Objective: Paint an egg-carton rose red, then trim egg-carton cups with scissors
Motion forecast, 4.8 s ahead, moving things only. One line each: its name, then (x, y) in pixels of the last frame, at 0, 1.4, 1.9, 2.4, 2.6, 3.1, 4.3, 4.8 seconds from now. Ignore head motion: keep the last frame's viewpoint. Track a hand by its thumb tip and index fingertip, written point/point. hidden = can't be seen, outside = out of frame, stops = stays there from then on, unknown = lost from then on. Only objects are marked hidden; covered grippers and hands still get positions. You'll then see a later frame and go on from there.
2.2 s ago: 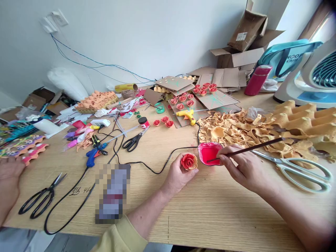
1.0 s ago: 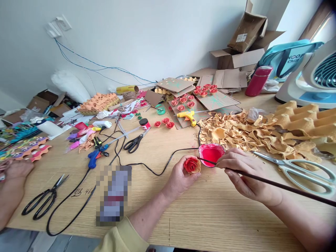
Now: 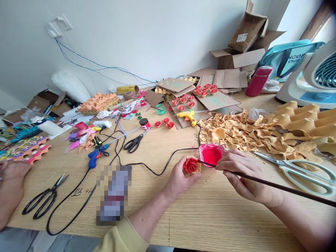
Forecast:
long dark paintbrush: (266, 183) (262, 186) (264, 187) (264, 183) (264, 184) (264, 182) (240, 151) (267, 164)
left hand: (204, 175)/(196, 161) (203, 173)/(195, 159) (203, 174)/(196, 160) (202, 173)/(195, 159) (201, 172)/(194, 159) (201, 170)/(194, 159) (201, 173)/(192, 156) (201, 172)/(189, 155)
right hand: (224, 171)/(218, 172) (222, 172)/(214, 170) (220, 172)/(213, 172) (226, 172)/(218, 170) (222, 172)/(216, 171) (224, 171)/(217, 171) (220, 159)/(219, 162) (228, 160)/(222, 160)

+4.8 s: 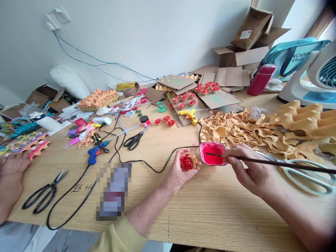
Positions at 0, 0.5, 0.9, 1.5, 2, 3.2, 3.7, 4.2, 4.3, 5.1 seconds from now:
red egg-carton rose: (188, 162) (190, 163) (192, 164) (195, 167) (197, 168) (195, 167) stops
long dark paintbrush: (270, 162) (266, 177) (265, 178) (264, 183) (266, 189) (266, 182) (266, 180) (268, 183) (268, 181) (260, 161)
left hand: (202, 170)/(190, 153) (204, 175)/(191, 156) (206, 176)/(195, 157) (204, 176)/(200, 158) (202, 178)/(203, 160) (203, 178)/(201, 159) (204, 177)/(201, 159) stops
right hand: (230, 158)/(224, 158) (228, 168)/(221, 169) (228, 171)/(220, 170) (225, 174)/(217, 174) (221, 174)/(213, 174) (226, 172)/(217, 172) (226, 170)/(218, 171) (224, 171)/(216, 171) (226, 170)/(217, 171) (225, 162)/(222, 163)

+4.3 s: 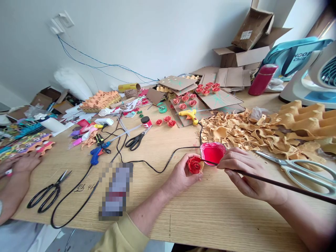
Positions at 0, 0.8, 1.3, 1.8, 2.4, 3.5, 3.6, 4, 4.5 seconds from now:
long dark paintbrush: (268, 181) (261, 161) (240, 151) (270, 163) (268, 165) (268, 162) (269, 159) (259, 153) (245, 150)
left hand: (207, 177)/(200, 159) (208, 177)/(200, 158) (205, 177)/(202, 160) (206, 178)/(202, 160) (207, 176)/(202, 160) (205, 172)/(197, 157) (206, 172)/(196, 157) (205, 171)/(194, 158) (202, 172)/(194, 157)
right hand: (226, 170)/(218, 171) (225, 162)/(222, 163) (222, 158)/(220, 161) (231, 161)/(225, 163) (230, 164)/(223, 166) (231, 158)/(224, 156) (230, 158)/(223, 158) (225, 158)/(222, 162) (223, 158)/(220, 161)

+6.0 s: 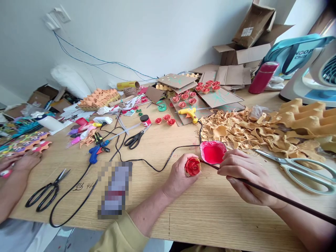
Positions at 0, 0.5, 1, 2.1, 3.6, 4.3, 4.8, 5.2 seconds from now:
long dark paintbrush: (267, 191) (267, 199) (268, 200) (270, 184) (269, 165) (268, 175) stops
left hand: (200, 172)/(198, 160) (200, 172)/(197, 160) (202, 171)/(196, 158) (201, 170)/(195, 157) (206, 176)/(196, 160) stops
right hand: (227, 176)/(219, 178) (222, 178)/(215, 181) (222, 179)/(213, 179) (227, 171)/(220, 174) (230, 163)/(223, 163) (227, 169)/(219, 168) stops

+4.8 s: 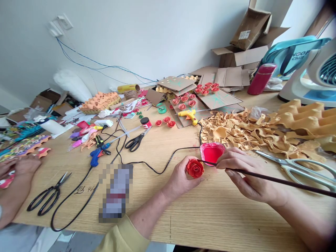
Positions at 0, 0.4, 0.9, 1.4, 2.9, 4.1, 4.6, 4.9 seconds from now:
red egg-carton rose: (195, 169) (195, 169) (193, 167) (194, 167) (194, 167) (189, 163) stops
long dark paintbrush: (267, 178) (267, 178) (270, 163) (240, 148) (269, 173) (267, 179) (266, 176) (264, 176)
left hand: (207, 179)/(200, 163) (207, 179)/(200, 163) (205, 176)/(198, 162) (205, 177)/(198, 162) (206, 177)/(199, 162) (202, 173)/(194, 160) (205, 175)/(196, 159) (203, 173)/(194, 160)
right hand: (226, 170)/(218, 170) (227, 171)/(217, 170) (227, 162)/(220, 163) (223, 158)/(222, 162) (228, 169)/(220, 168) (227, 170)/(218, 167) stops

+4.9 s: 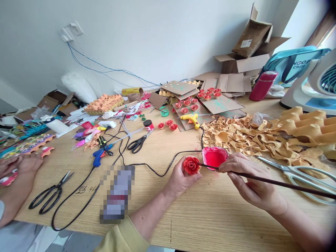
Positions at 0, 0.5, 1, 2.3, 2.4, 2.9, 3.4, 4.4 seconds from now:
long dark paintbrush: (267, 181) (266, 182) (266, 181) (245, 154) (243, 153) (275, 162) (270, 195) (270, 194)
right hand: (228, 175)/(221, 172) (228, 175)/(220, 173) (228, 173)/(220, 171) (225, 160)/(225, 166) (224, 160)/(225, 167) (236, 163)/(233, 170) (226, 178)/(219, 177) (228, 179)/(219, 180)

